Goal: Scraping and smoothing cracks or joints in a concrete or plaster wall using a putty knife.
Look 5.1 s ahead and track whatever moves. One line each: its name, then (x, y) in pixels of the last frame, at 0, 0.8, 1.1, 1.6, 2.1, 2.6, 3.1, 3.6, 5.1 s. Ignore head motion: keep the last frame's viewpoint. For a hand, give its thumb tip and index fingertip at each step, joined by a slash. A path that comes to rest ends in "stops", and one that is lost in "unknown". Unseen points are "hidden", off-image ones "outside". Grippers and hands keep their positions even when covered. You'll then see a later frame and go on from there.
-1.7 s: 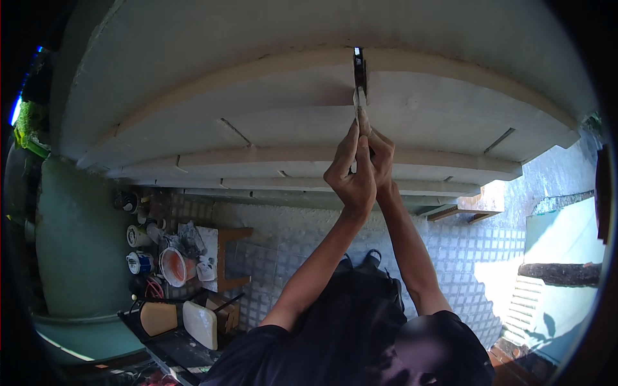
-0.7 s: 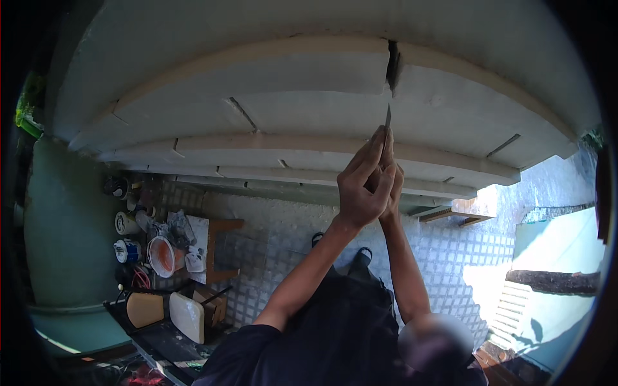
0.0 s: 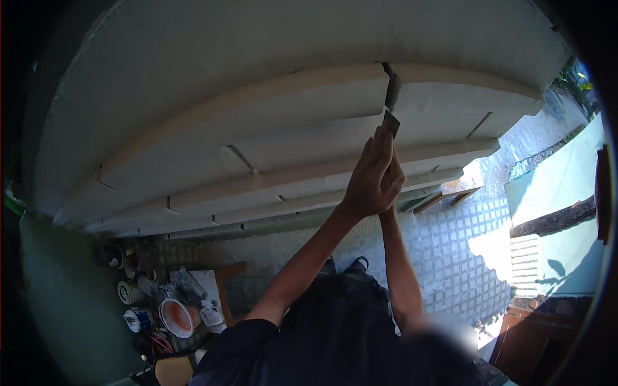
putty knife with black handle: (388, 140) (391, 129) (389, 139) (391, 130) (389, 156) (375, 139) (376, 133) (376, 134) (383, 121)
left hand: (400, 178)/(387, 130) (404, 169)/(391, 120) (401, 174)/(390, 126) (407, 166)/(390, 116) (402, 192)/(389, 149) (399, 185)/(372, 138) (400, 179)/(367, 129) (395, 173)/(369, 134) (389, 163)/(371, 122)
right hand: (376, 159)/(386, 130) (375, 160)/(381, 135) (374, 162)/(379, 138) (373, 166)/(378, 143) (376, 169)/(380, 146) (371, 162)/(375, 137) (370, 147)/(371, 119) (371, 150)/(374, 118) (375, 154)/(383, 112)

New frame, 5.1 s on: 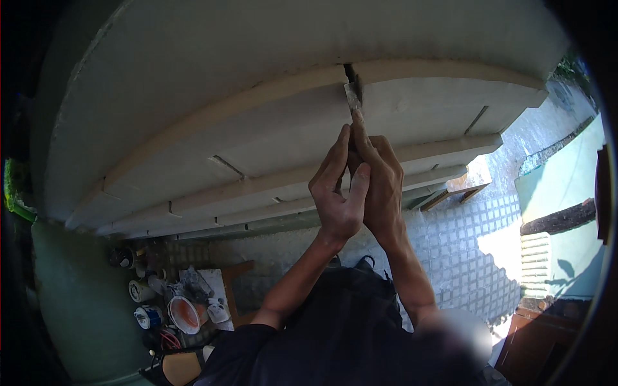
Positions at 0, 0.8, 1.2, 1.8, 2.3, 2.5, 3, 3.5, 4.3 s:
putty knife with black handle: (356, 125) (367, 143) (374, 146) (372, 148) (372, 161) (386, 158) (384, 153) (311, 147) (259, 131)
left hand: (364, 169)/(343, 128) (347, 120)/(330, 86) (348, 129)/(353, 96) (356, 131)/(373, 96) (356, 148)/(363, 118) (359, 139)/(362, 107) (347, 127)/(366, 103) (326, 148)/(324, 103) (265, 188)/(246, 116)
right hand: (351, 160)/(355, 116) (373, 208)/(375, 133) (389, 200)/(379, 139) (386, 195)/(375, 145) (396, 208)/(385, 161) (405, 205)/(401, 157) (372, 221)/(392, 191) (290, 214)/(275, 196) (242, 150)/(249, 127)

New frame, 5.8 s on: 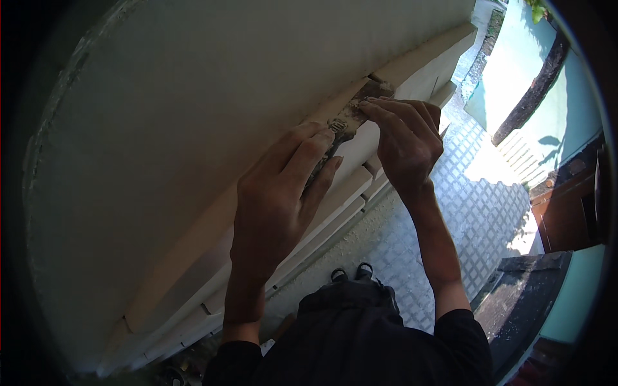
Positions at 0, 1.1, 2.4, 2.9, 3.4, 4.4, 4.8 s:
putty knife with black handle: (338, 128) (323, 126) (326, 133) (328, 129) (331, 125) (329, 137) (331, 130)
left hand: (334, 163)/(328, 139) (315, 154)/(308, 136) (322, 157)/(313, 140) (322, 161)/(313, 144) (324, 158)/(315, 142) (324, 161)/(316, 144) (327, 156)/(318, 141)
right hand: (379, 114)/(366, 106) (368, 114)/(357, 113) (369, 115)/(358, 114) (370, 116)/(362, 115) (374, 108)/(364, 107) (368, 118)/(361, 116) (370, 113)/(364, 111)

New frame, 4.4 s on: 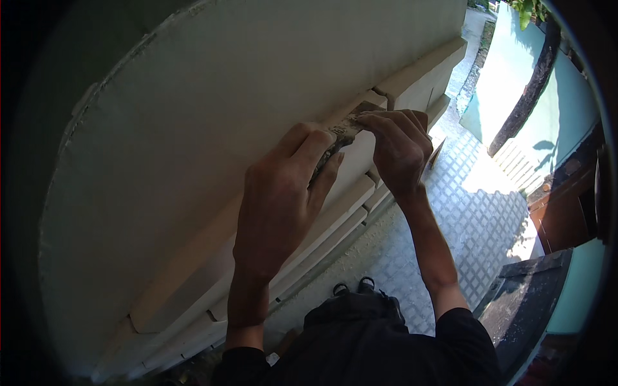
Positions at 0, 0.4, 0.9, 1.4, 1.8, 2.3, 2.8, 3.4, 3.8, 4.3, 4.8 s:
putty knife with black handle: (339, 136) (340, 130) (346, 120) (344, 118) (346, 126) (350, 115) (354, 109) (356, 106) (351, 128) (353, 113) (353, 112)
left hand: (338, 153)/(330, 139) (340, 148)/(332, 136) (340, 145)/(332, 133) (339, 136)/(332, 124) (341, 148)/(333, 136) (346, 131)/(338, 119) (353, 129)/(345, 119) (348, 132)/(340, 121) (348, 147)/(340, 134) (347, 135)/(339, 121) (348, 134)/(339, 124)
right hand: (371, 121)/(365, 119) (373, 117)/(367, 115) (375, 115)/(368, 112) (374, 109)/(370, 107) (376, 118)/(371, 114) (377, 106)/(371, 102) (381, 104)/(376, 102) (379, 105)/(374, 102) (378, 113)/(375, 112) (379, 105)/(377, 105) (379, 107)/(377, 105)

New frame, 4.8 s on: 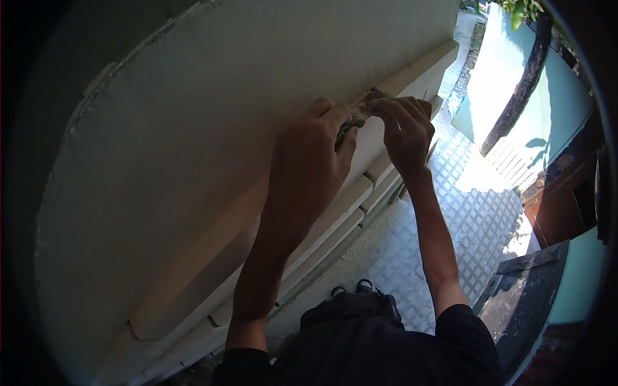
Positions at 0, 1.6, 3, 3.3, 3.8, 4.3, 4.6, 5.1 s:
putty knife with black handle: (354, 116) (421, 169) (405, 150) (400, 134) (407, 146) (405, 150) (407, 146) (410, 148)
left hand: (351, 136)/(342, 127) (427, 182)/(382, 153) (416, 140)/(374, 121) (417, 131)/(376, 115) (422, 136)/(376, 128) (414, 129)/(371, 126) (412, 131)/(369, 122) (410, 116)/(393, 129)
right hand: (378, 111)/(376, 108) (431, 182)/(403, 149) (415, 153)/(391, 146) (412, 146)/(387, 144) (418, 153)/(381, 132) (402, 144)/(371, 106) (406, 145)/(372, 111) (392, 132)/(373, 133)

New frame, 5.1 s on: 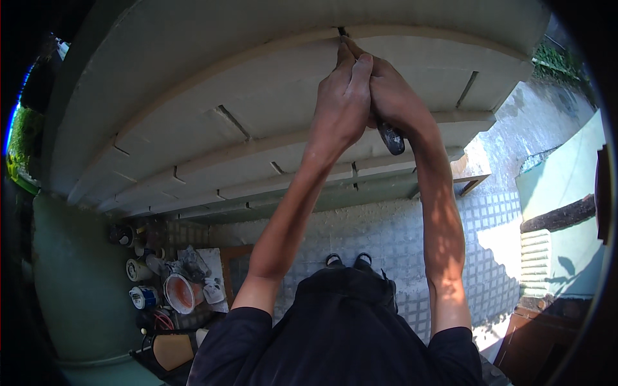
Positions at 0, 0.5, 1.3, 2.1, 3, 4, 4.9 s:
putty knife with black handle: (373, 101) (367, 104) (364, 109) (374, 96) (371, 123) (277, 200) (264, 172)
left hand: (363, 57)/(363, 75) (363, 64)/(362, 79) (362, 65)/(360, 84) (364, 67)/(339, 51) (350, 102)/(354, 106) (264, 193)/(266, 201) (252, 162)/(253, 163)
right hand: (355, 74)/(343, 71) (346, 79)/(344, 75) (347, 78)/(347, 88) (359, 84)/(351, 53) (356, 130)/(354, 84) (280, 219)/(276, 186) (256, 173)/(254, 148)

